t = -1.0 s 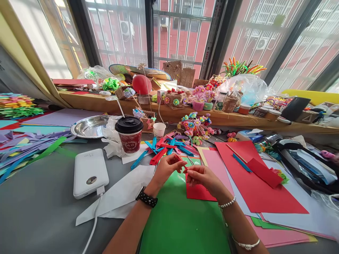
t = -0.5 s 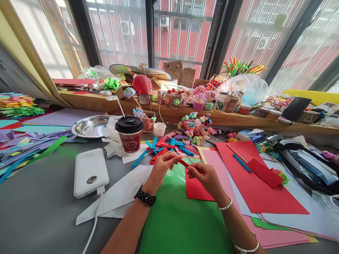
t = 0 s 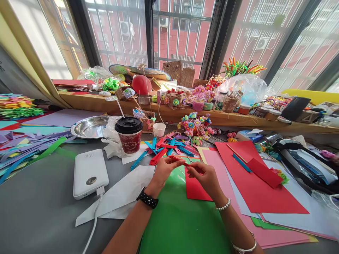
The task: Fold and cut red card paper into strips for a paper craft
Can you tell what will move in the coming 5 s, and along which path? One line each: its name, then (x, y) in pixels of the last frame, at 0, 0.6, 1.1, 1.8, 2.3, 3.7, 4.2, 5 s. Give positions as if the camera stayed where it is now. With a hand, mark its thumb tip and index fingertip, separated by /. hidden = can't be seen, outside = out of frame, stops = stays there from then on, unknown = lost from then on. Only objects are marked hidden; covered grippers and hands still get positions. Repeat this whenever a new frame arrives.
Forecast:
narrow folded red paper strip: (180, 162) (179, 162) (178, 161) (182, 165) (161, 156) (168, 161) stops
square of red card paper: (199, 187) (199, 187) (199, 187) (199, 187) (199, 187) (201, 184) (195, 159) (196, 157)
left hand: (186, 163)/(185, 163) (188, 167)/(187, 167) (185, 164)/(183, 167) (178, 160)/(177, 162) (164, 149)/(164, 151) (188, 179)/(191, 177) (173, 160)/(183, 154) (184, 160)/(182, 162)
right hand: (188, 168)/(186, 169) (187, 171)/(185, 175) (187, 171)/(184, 176) (189, 169)/(187, 174) (200, 158)/(197, 163) (199, 167)/(195, 165) (212, 153)/(196, 159) (203, 158)/(200, 152)

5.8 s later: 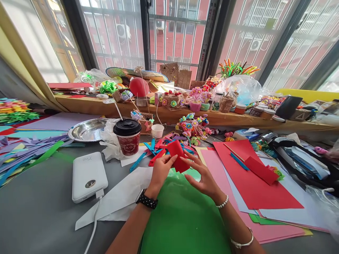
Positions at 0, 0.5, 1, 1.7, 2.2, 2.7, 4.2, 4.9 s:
square of red card paper: (179, 157) (194, 172) (195, 173) (195, 173) (193, 171) (185, 163) (189, 175) (196, 184)
left hand: (179, 158)/(180, 158) (192, 170)/(191, 178) (193, 172)/(192, 178) (193, 175)/(193, 178) (192, 171)/(191, 175) (185, 165)/(183, 169) (186, 164)/(184, 165) (188, 171)/(186, 173)
right hand: (187, 173)/(182, 157) (194, 160)/(191, 161) (194, 160)/(191, 162) (193, 160)/(191, 162) (192, 161)/(189, 162) (188, 166)/(190, 172) (191, 165)/(190, 167) (190, 166)/(191, 168)

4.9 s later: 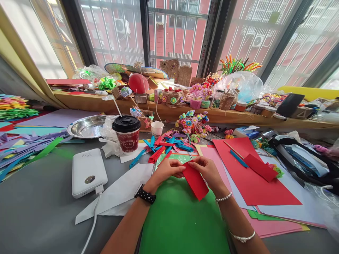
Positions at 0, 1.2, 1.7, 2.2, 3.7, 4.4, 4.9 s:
square of red card paper: (195, 181) (191, 181) (187, 177) (183, 172) (183, 172) (183, 175) (183, 177)
left hand: (187, 168)/(185, 170) (186, 164)/(183, 168) (184, 165)/(182, 169) (182, 161)/(179, 166) (185, 160)/(186, 160) (186, 163)/(184, 164) (183, 160)/(183, 162)
right hand: (190, 163)/(190, 164) (187, 166)/(186, 172) (187, 166)/(185, 170) (191, 165)/(188, 169) stops

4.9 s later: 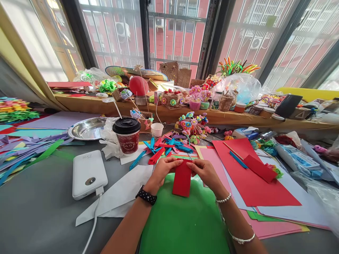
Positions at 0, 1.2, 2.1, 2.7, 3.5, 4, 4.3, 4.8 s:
square of red card paper: (183, 179) (185, 181) (180, 162) (186, 165) (184, 168) (180, 163) (181, 154) (176, 151)
left hand: (183, 161)/(183, 163) (187, 167)/(184, 169) (177, 154)/(176, 155) (185, 167)/(185, 165) (181, 160)/(182, 162) (175, 155)/(174, 154) (181, 159)/(179, 160) (177, 156)/(174, 158)
right hand: (188, 163)/(189, 171) (190, 163)/(188, 166) (193, 159)/(193, 163) (193, 160)/(191, 160) (190, 163)/(187, 163) (196, 158)/(194, 158) (197, 156)/(194, 155) (201, 153)/(196, 154)

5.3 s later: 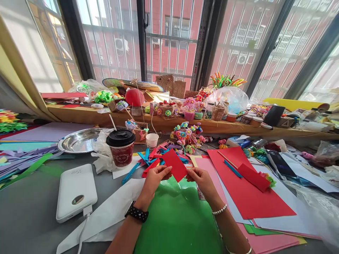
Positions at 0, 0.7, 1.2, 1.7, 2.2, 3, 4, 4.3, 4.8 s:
square of red card paper: (174, 165) (175, 170) (175, 176) (174, 171) (176, 172) (183, 173) (184, 172) (184, 172) (185, 185)
left hand: (173, 168)/(171, 170) (177, 174)/(176, 174) (176, 174)/(179, 163) (179, 175)/(179, 162) (178, 175)/(179, 162) (180, 174)/(184, 168) (183, 177)/(186, 175) (183, 178)/(186, 177) (180, 173)/(180, 173)
right hand: (188, 169)/(185, 173) (185, 172)/(182, 176) (181, 178)/(181, 187) (176, 186)/(179, 174) (180, 186)/(181, 175) (187, 174)/(183, 170) (189, 174)/(183, 172) (188, 174)/(184, 173) (188, 171)/(186, 173)

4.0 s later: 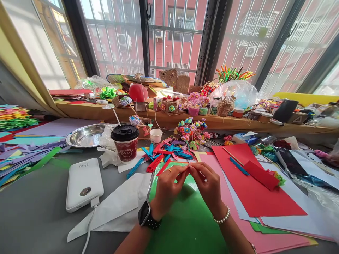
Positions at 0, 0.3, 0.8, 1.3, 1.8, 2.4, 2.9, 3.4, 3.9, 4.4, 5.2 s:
square of red card paper: (188, 167) (188, 167) (189, 180) (189, 187) (188, 186) (188, 187) (189, 188) (187, 186) (189, 188) (187, 186) (186, 184)
left hand: (187, 172)/(190, 170) (187, 173)/(190, 172) (184, 168)/(184, 168) (184, 168)/(182, 170) (184, 168)/(184, 170) (184, 169)/(182, 171) (185, 171)/(183, 173) (183, 169)/(182, 174) (185, 171)/(183, 174) (184, 169)/(182, 170) (184, 169)/(183, 167)

